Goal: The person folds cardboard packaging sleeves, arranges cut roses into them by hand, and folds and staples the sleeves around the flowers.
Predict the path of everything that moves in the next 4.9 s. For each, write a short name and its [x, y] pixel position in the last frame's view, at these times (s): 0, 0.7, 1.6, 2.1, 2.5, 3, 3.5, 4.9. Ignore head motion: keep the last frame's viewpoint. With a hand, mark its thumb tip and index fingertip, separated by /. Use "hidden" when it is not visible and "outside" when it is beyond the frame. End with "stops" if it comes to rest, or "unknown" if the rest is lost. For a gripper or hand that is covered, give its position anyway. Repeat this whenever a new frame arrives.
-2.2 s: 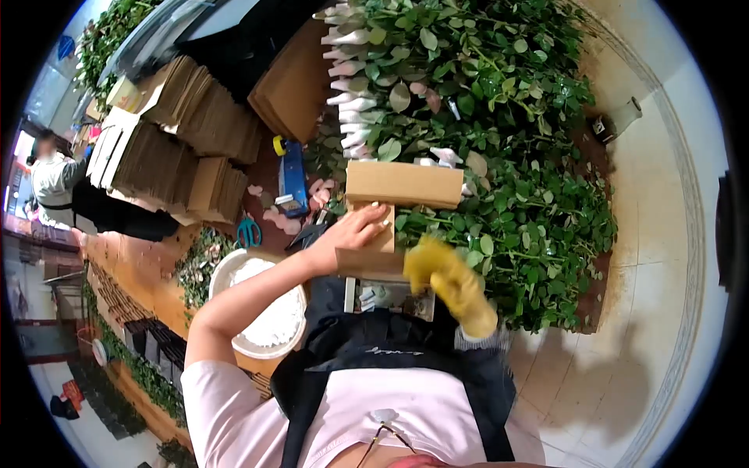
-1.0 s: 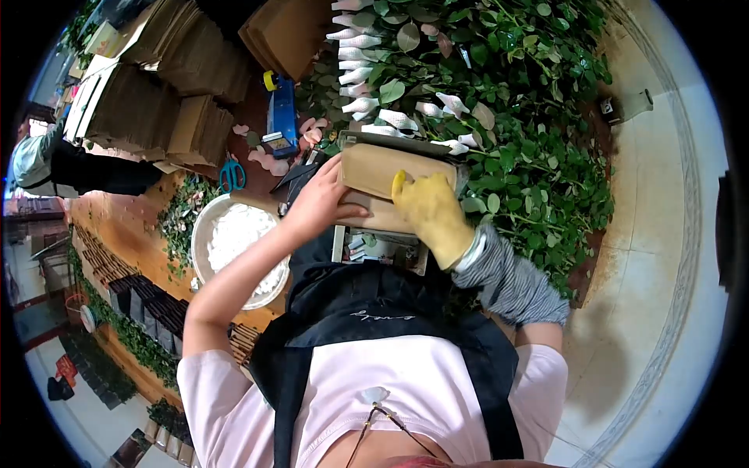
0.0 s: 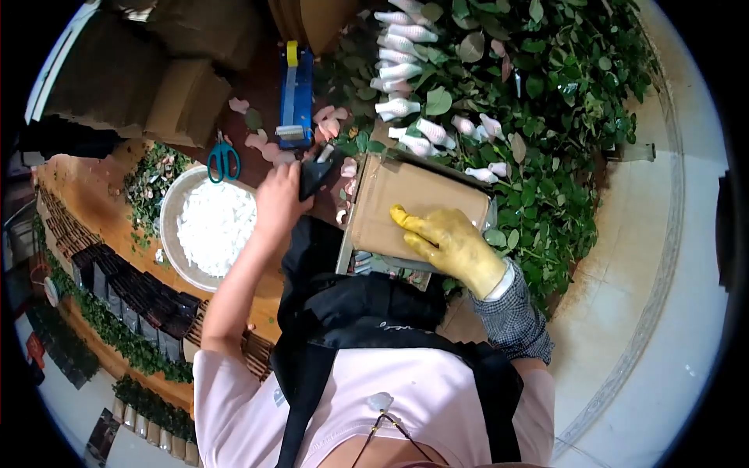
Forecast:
black stapler: [316, 173] [348, 217] [324, 250] [326, 239] [325, 195] [347, 183] [491, 261] [524, 290]
left hand: [308, 198]/[295, 166] [309, 239]/[320, 190] [295, 256]/[318, 228] [295, 242]/[300, 227] [325, 211]/[331, 214] [354, 183]/[347, 201] [447, 284]/[493, 230] [486, 272]/[501, 260]
right hand: [409, 237]/[404, 225] [410, 235]/[405, 223] [406, 234]/[396, 214] [406, 232]/[394, 212] [412, 232]/[397, 211] [413, 231]/[400, 208] [478, 288]/[477, 269] [521, 314]/[508, 284]

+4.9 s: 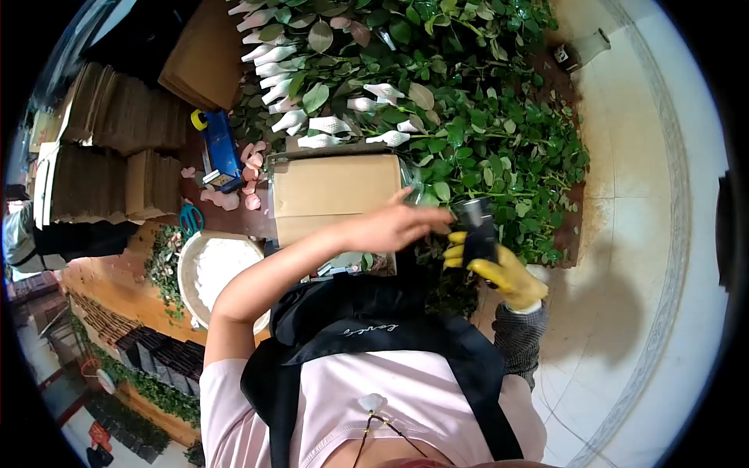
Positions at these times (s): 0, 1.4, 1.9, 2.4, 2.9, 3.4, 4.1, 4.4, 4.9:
black stapler: [477, 234] [251, 217] stops
strip of clear tape: hidden hidden hidden hidden [225, 224] [420, 187] hidden hidden hidden
left hand: [419, 230]/[436, 212] [224, 241]/[203, 229] [225, 242]/[213, 229] [207, 226]/[198, 215] [237, 186]/[244, 195] [403, 143]/[397, 139] [409, 210]/[407, 206] [408, 227]/[413, 208] [289, 242]/[275, 221]
right hand: [474, 262]/[457, 235] [201, 198]/[211, 202] [314, 204]/[345, 223] [191, 139]/[198, 151] [213, 240]/[213, 251] [438, 212]/[428, 233] [407, 236]/[403, 242] [404, 236]/[407, 245] [427, 248]/[421, 239]

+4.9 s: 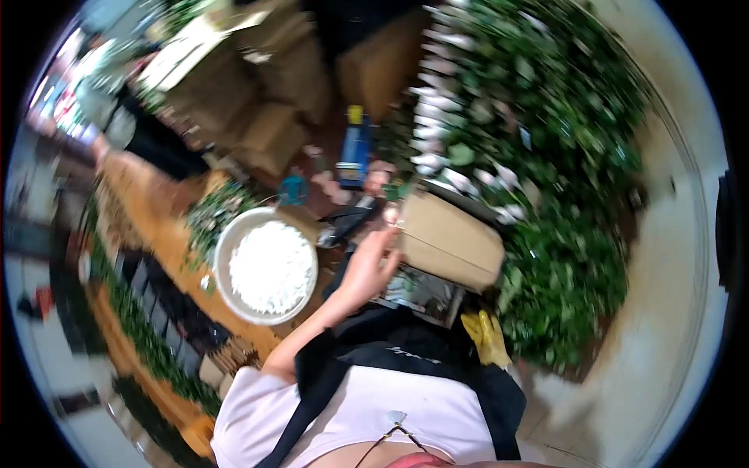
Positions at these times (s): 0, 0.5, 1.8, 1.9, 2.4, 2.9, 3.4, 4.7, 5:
rose bouquet in brown cardboard sleeve: [451, 240] [506, 238] [501, 330] [461, 321] [227, 348] [249, 451] [296, 448] hidden hidden
left hand: [399, 253]/[397, 230] [459, 313]/[475, 276] [437, 336]/[481, 264] [415, 366]/[434, 262] [253, 400]/[219, 373] [256, 464]/[258, 461] [304, 434]/[312, 431] outside outside
right hand: [486, 314]/[480, 308] [535, 304]/[526, 290] [586, 270]/[562, 237] [553, 214]/[517, 186] [130, 315]/[122, 289] [248, 216]/[243, 208] [292, 197]/[284, 182] [428, 254]/[437, 227] [429, 253]/[438, 226]

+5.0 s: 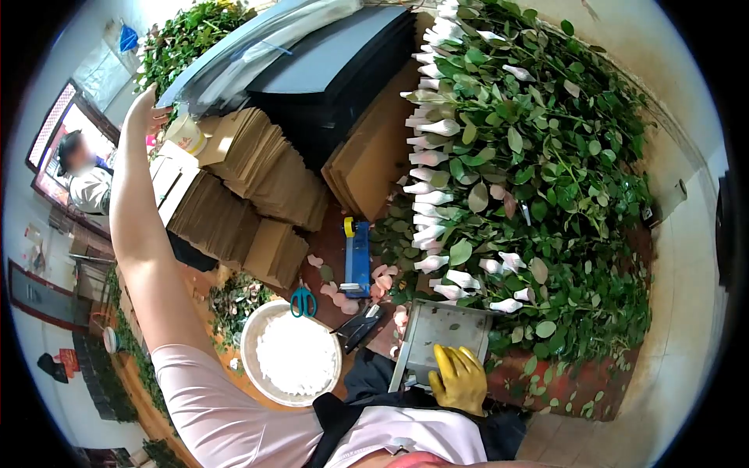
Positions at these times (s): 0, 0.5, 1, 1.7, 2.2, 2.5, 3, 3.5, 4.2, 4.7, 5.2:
black corrugated sleeve with clear film: [234, 53] [263, 1] [555, 118] [490, 367] [486, 364] [546, 254] [558, 278] [551, 274] [561, 312] [495, 230] [550, 372]
left hand: [158, 83]/[161, 99] [273, 7]/[265, 25] [450, 200]/[458, 150] [543, 340]/[622, 294] [414, 336]/[412, 332] [417, 316]/[442, 288] [483, 360]/[496, 318] [441, 376]/[457, 371] [549, 295]/[551, 249] [377, 82]/[378, 89] [546, 343]/[567, 319]
right hand: [432, 371]/[439, 346] [459, 366]/[462, 340] [670, 297]/[681, 271] [613, 334]/[607, 312] [539, 329]/[535, 320] [633, 283]/[635, 262] [614, 284]/[615, 268] [633, 297]/[634, 287] [643, 326]/[653, 319] [558, 419]/[552, 410] [655, 346]/[657, 330]

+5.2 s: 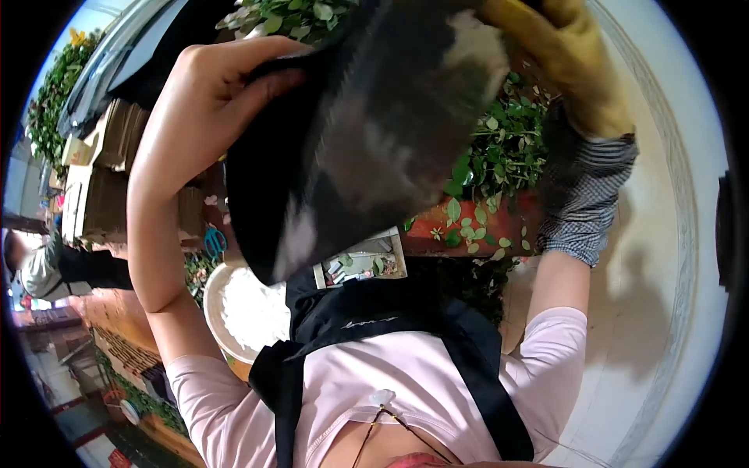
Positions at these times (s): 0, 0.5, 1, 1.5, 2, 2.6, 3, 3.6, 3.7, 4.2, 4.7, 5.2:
black corrugated sleeve with clear film: [369, 135] [311, 194] [330, 210] [346, 200] [344, 195] [348, 209] stops
small brown cardboard insert: hidden hidden hidden hidden hidden hidden [172, 200] [196, 215] [263, 243] [332, 216] [328, 218] [327, 210]
left hand: [285, 81]/[299, 53] [280, 235]/[270, 220] [351, 219]/[350, 203] [347, 228]/[351, 194] [349, 234]/[347, 196] [192, 214]/[190, 207] [176, 205]/[154, 203] [206, 221]/[188, 198] [250, 238]/[254, 224] [324, 210]/[316, 215] [327, 207]/[318, 213] [339, 228]/[331, 226]
right hand: [482, 38]/[461, 18] [338, 208]/[325, 198] [325, 225]/[301, 214] [330, 176]/[304, 152] [355, 257]/[346, 237] [365, 224]/[341, 190] [365, 225]/[344, 189] [364, 220]/[342, 190] [361, 212]/[343, 190] [354, 216]/[346, 198] [346, 213]/[330, 198] [449, 199]/[448, 187]

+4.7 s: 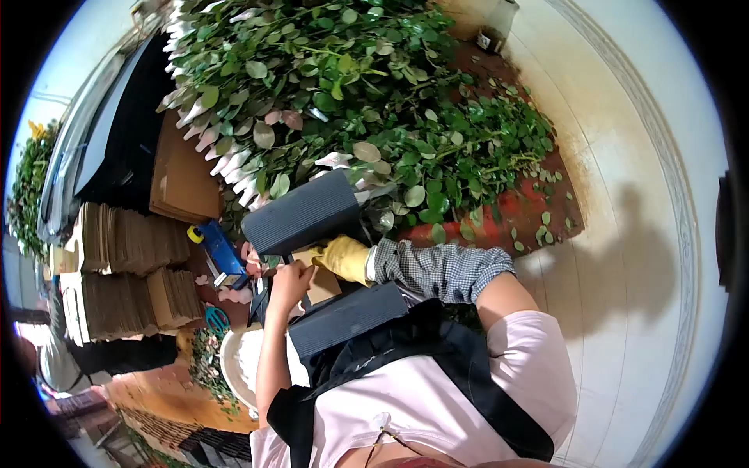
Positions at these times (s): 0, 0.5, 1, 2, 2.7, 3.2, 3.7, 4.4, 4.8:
leafy rose with netted bud: hidden [405, 165] [418, 112] [404, 261] [383, 272] stops
leafy rose with netted bud: hidden hidden [431, 150] [435, 122] [397, 243] [393, 254] [383, 249] [392, 258] [401, 257]
left hand: [312, 268]/[305, 275] [330, 282]/[322, 281] [333, 283]/[325, 282] [332, 296]/[329, 289] [323, 289]/[310, 283] [324, 290]/[318, 276] [321, 286]/[315, 273] [324, 289]/[320, 277] [335, 289]/[335, 277]
right hand: [334, 265]/[314, 254] [429, 230]/[426, 216] [460, 106]/[461, 98] [471, 124]/[466, 106] [428, 238]/[414, 231] [361, 260]/[336, 240] [347, 249]/[350, 243] [322, 269]/[328, 255] [372, 258]/[382, 260]

